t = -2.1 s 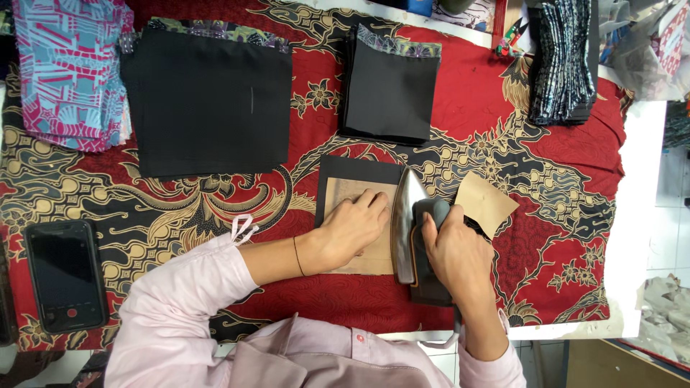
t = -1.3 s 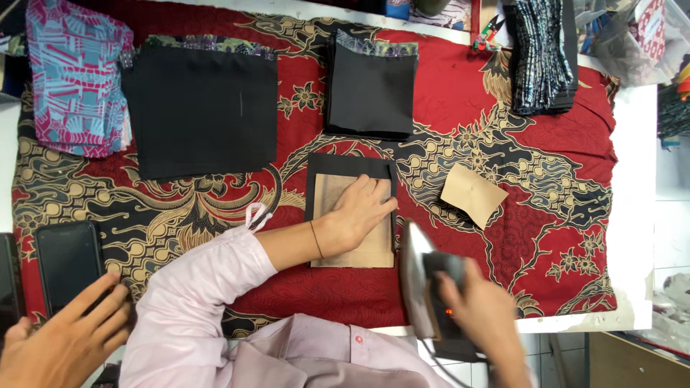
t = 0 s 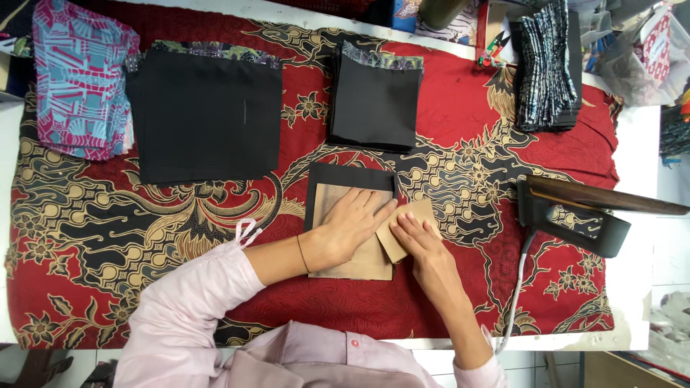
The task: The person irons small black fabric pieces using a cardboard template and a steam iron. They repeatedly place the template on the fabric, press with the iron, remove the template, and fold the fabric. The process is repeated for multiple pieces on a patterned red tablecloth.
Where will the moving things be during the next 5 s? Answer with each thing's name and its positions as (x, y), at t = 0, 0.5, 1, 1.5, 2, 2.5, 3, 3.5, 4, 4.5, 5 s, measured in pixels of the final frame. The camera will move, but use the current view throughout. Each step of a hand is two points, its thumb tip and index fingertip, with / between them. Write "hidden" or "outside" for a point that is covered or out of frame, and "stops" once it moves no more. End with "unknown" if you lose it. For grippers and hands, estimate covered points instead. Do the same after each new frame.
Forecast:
steam iron: (580, 214) (580, 214) (580, 214) (580, 214) (580, 214) (580, 214) (561, 210) (406, 301) (353, 305) (341, 285) (338, 267)
small tan cardboard piece: (408, 228) (390, 181) (481, 179) stops
left hand: (352, 240)/(392, 197) (347, 254)/(387, 198) (317, 247)/(343, 192) (286, 249)/(281, 228) (304, 269)/(301, 240) (312, 265)/(325, 216) (314, 243)/(325, 215) (311, 254)/(327, 212) (314, 231)/(325, 212) (324, 211)/(326, 216) (339, 199)/(339, 202)
right hand: (416, 250)/(394, 222) (399, 200)/(379, 179) (387, 235)/(384, 210) (328, 269)/(323, 233) (331, 270)/(325, 232) (332, 267)/(332, 232) (547, 227)/(573, 224) (414, 302)/(433, 287) (343, 312)/(367, 298) (332, 280)/(360, 277) (333, 262)/(360, 262)

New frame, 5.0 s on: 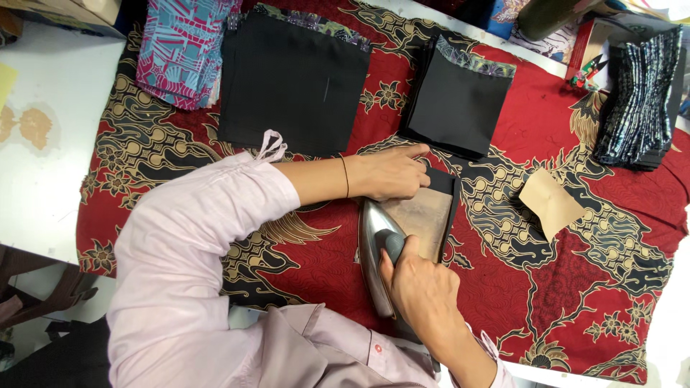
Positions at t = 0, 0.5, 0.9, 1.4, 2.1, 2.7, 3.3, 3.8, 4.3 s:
steam iron: (389, 259) (392, 251) (393, 242) (394, 233) (404, 211) (635, 250) (650, 247) stops
small tan cardboard piece: (551, 203) (551, 203) (551, 203) (551, 203) (551, 203) (551, 203) (552, 200) (362, 191) (390, 191)
left hand: (398, 192)/(397, 195) (397, 168)/(391, 166) (400, 162)/(401, 159) (408, 159)/(404, 160) (363, 229)/(369, 223) (389, 251)/(393, 241) (403, 258)/(405, 246) (408, 266)/(403, 261) (414, 265)/(411, 249)
right hand: (383, 252)/(411, 258) (385, 249)/(412, 252) (386, 235)/(413, 240) (388, 223)/(414, 229) (402, 190)/(431, 196) (650, 280)/(670, 291) (530, 216)/(549, 189) (376, 220)/(349, 208) (397, 219)/(372, 208)

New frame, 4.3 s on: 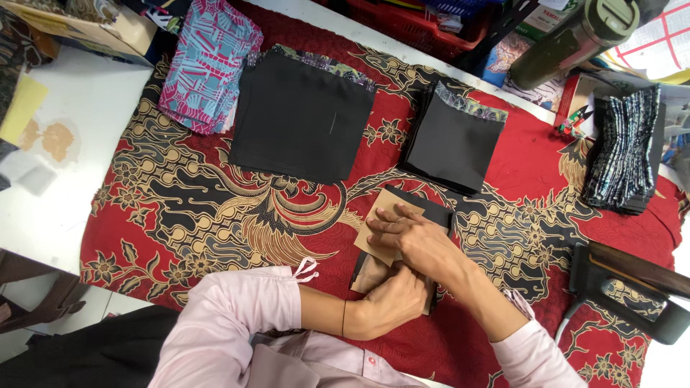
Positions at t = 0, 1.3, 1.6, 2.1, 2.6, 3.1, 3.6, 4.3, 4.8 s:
steam iron: (633, 291) (633, 291) (633, 291) (633, 291) (633, 291) (639, 283) (488, 278) (501, 284) (501, 284)
small tan cardboard piece: (387, 225) (553, 225) stops
left hand: (409, 298)/(407, 282) (424, 262)/(441, 253) (427, 265)/(446, 252) (424, 263)/(444, 246) (426, 261)/(444, 243) (423, 265)/(445, 246) (419, 270)/(441, 251) (378, 223)/(375, 204) (375, 226)/(381, 207)
right hand: (395, 252)/(370, 240) (459, 222)/(469, 210) (461, 216)/(463, 208) (466, 235)/(473, 211) (463, 250)/(465, 233) (634, 293)/(669, 300) (476, 260)/(509, 267) (399, 232)/(421, 205) (403, 205)/(407, 196)

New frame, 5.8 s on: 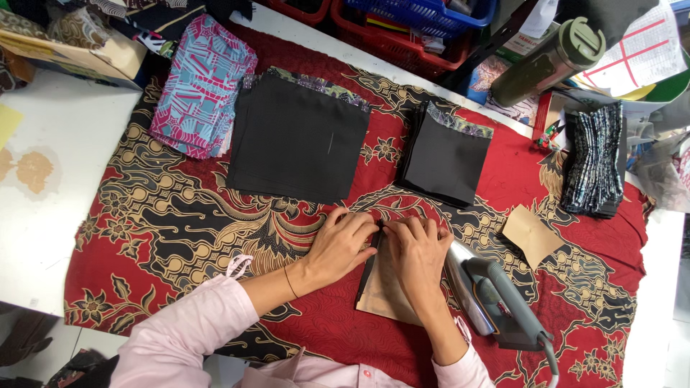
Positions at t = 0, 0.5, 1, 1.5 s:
steam iron: (493, 296) (493, 296) (493, 296) (463, 257)
right hand: (389, 233)/(390, 222) (390, 245)/(385, 225) (426, 270)/(431, 249) (436, 243)/(469, 243)

